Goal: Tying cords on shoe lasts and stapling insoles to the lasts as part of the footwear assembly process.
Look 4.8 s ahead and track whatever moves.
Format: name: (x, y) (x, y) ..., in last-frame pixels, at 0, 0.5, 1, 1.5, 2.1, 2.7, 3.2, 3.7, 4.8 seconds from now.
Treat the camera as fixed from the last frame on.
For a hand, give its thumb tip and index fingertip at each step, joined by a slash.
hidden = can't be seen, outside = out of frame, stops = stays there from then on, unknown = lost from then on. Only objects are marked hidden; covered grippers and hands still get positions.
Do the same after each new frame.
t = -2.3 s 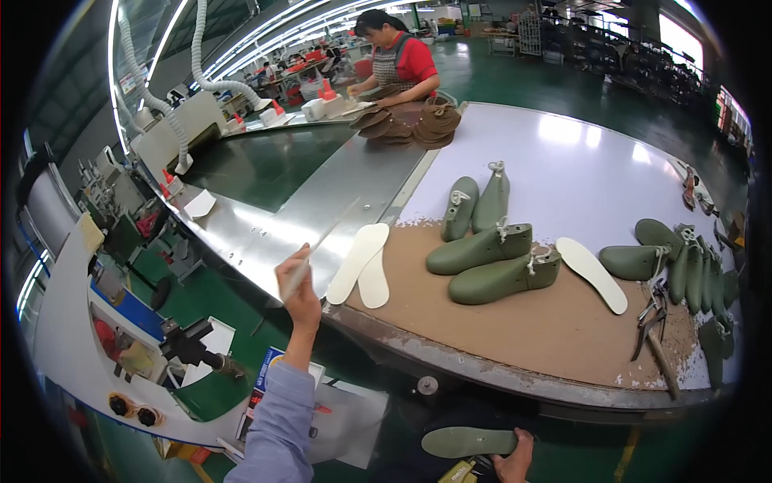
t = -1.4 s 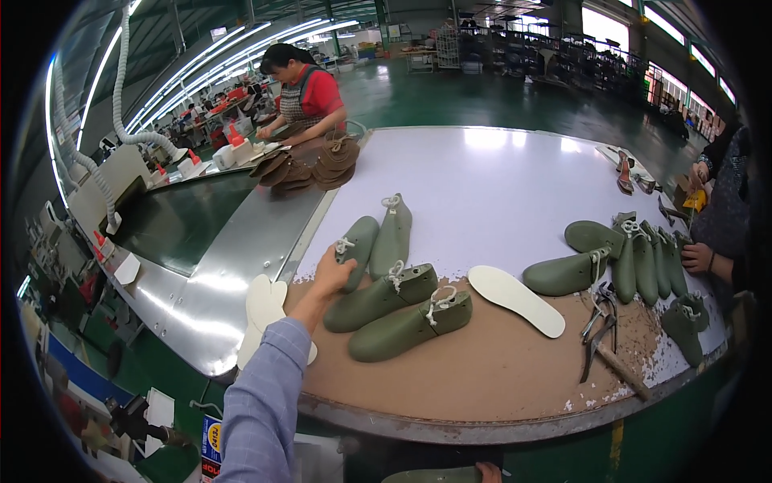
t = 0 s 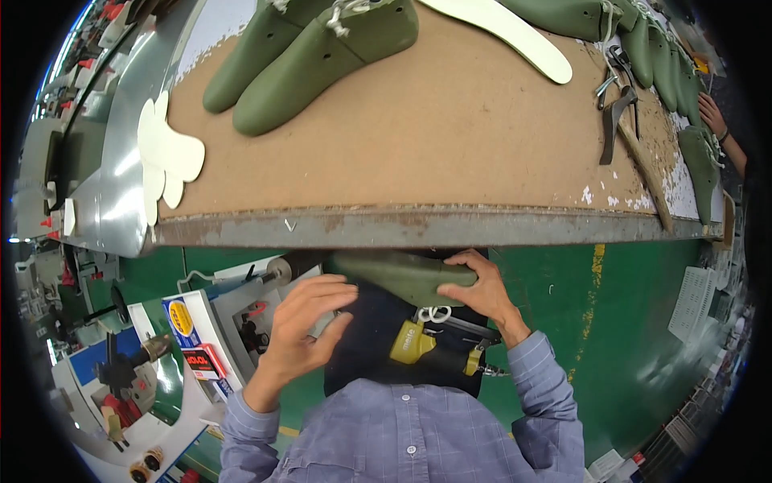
green shoe last with white cord: (404, 277) (400, 284) (412, 283) outside outside stops
green shoe last with white cord: outside outside outside outside outside outside (469, 102) (248, 347) (395, 293)
white insole with red print: (172, 145) (172, 145) (172, 145) (172, 145) (172, 145) (172, 145) (155, 164) (284, 320) (398, 285)
left hand: (348, 321)/(356, 302) (354, 304)/(352, 277) (377, 356)/(379, 282) (272, 217)/(242, 188) (272, 220)/(253, 192) (204, 132)/(160, 133) (160, 164)/(129, 142) (263, 358)/(285, 312) (436, 299)/(438, 257)
right hand: (439, 292)/(446, 261) (451, 295)/(418, 313) (428, 383)/(462, 317) outside outside outside (574, 112)/(518, 99) (306, 382)/(311, 343) (414, 361)/(415, 335)

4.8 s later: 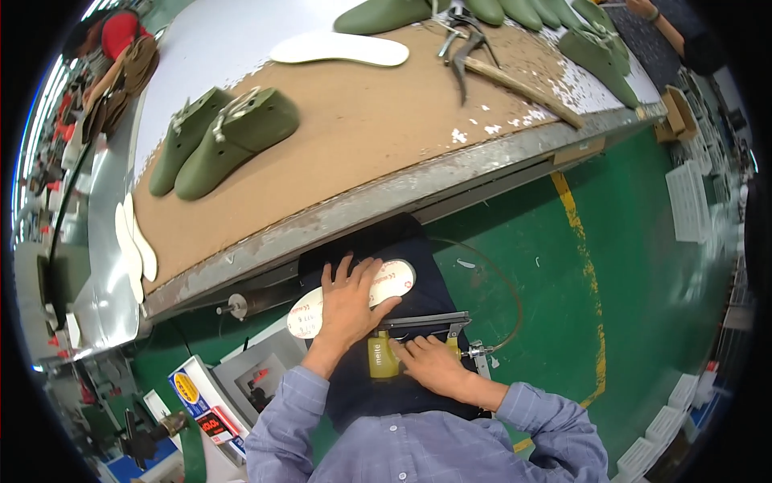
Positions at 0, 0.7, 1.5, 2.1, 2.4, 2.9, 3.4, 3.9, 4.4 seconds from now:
green shoe last with white cord: (352, 307) (357, 309) hidden hidden hidden (75, 349) (115, 293) (103, 317) (133, 345)
white insole with red print: (351, 298) (356, 301) (362, 296) (352, 301) (352, 293) (253, 297) (169, 295) (110, 290) (152, 313)
hammer with wooden handle: (513, 87) (513, 87) (513, 87) (513, 87) (513, 87) (513, 87) (513, 87) (526, 75) (134, 264)
yellow pneumatic staple gun: (410, 350) (436, 332) (382, 338) (348, 350) (386, 366) (403, 351) (378, 363) stops
left hand: (394, 300)/(378, 261) (397, 306)/(382, 265) (363, 325)/(346, 284) (352, 338)/(313, 295) (357, 327)/(327, 282) (105, 311)/(102, 280) (117, 297)/(103, 304) (120, 329)/(123, 296) (162, 355)/(168, 311)
right hand: (404, 370)/(393, 344) (446, 363)/(440, 315) (389, 365)/(392, 325) (367, 379)/(375, 332) (400, 390)/(403, 336) (418, 361)/(414, 331) (420, 321)/(419, 301) (542, 88)/(535, 67) (189, 290)/(147, 251)

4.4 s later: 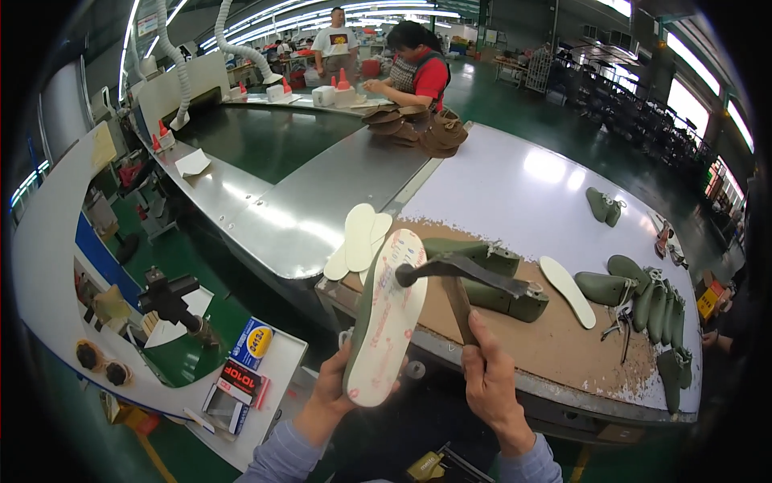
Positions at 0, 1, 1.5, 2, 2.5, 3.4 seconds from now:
green shoe last with white cord: (365, 316) (305, 275) (237, 208) (229, 189) (242, 190) (242, 190)
green shoe last with white cord: (504, 299) (504, 299) (504, 299) (504, 299) (504, 299) (484, 323)
white insole with red print: (387, 316) (325, 267) hidden hidden hidden hidden
hammer with wooden handle: (458, 304) (432, 336) (453, 343) (453, 347) (463, 339) (449, 356)
left hand: (336, 332)/(378, 322) (299, 279)/(324, 271) (240, 215)/(224, 211) (219, 202)/(208, 195) (503, 309)/(515, 277) (497, 333)/(496, 310)
right hand: (476, 352)/(485, 316) (441, 372)/(440, 349) (477, 368)/(477, 350) (469, 373)/(468, 348) (467, 363)/(479, 343) (569, 324)/(586, 301)

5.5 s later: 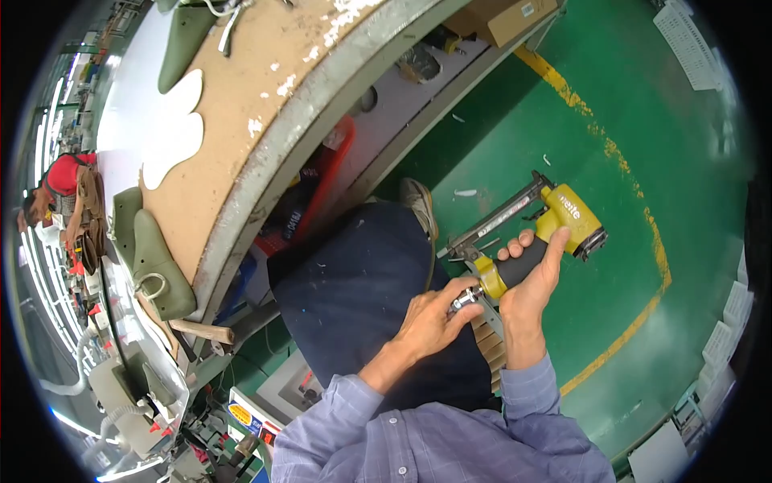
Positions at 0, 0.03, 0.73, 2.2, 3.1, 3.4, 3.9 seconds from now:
yellow pneumatic staple gun: (539, 239) (536, 238) (507, 216) (476, 129) hidden hidden hidden
yellow pneumatic staple gun: (444, 40) (444, 40) (444, 40) hidden (273, 358) (293, 357) (353, 378)
thin air hose with metal coupler: (460, 303) (458, 301) (448, 302) (363, 264) (384, 364) (382, 353) (348, 329)
left hand: (478, 304)/(471, 286) (474, 301)/(467, 285) (467, 305)/(465, 308) (369, 275)/(392, 252) (385, 366)/(410, 361) (387, 362)/(383, 348) (189, 345)/(175, 338)
right hand: (570, 232)/(535, 229) (567, 230)/(533, 227) (513, 195)/(504, 200) (476, 96)/(476, 91) (339, 327)/(353, 351) (348, 317)/(361, 337) (390, 381)/(372, 354)

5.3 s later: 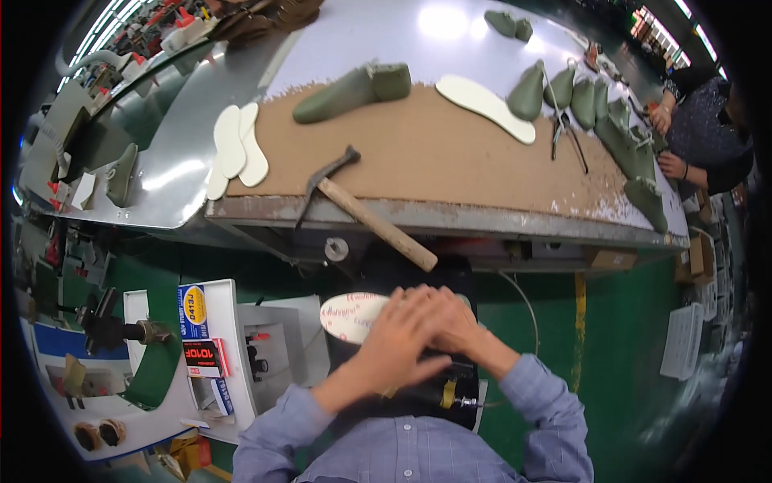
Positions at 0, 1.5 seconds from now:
white insole with red print: (384, 319) (410, 315)
yellow pneumatic staple gun: (432, 394) (459, 356)
left hand: (441, 354)/(444, 308) (427, 334)/(438, 298)
right hand: (419, 330)/(412, 308) (436, 398)/(464, 348)

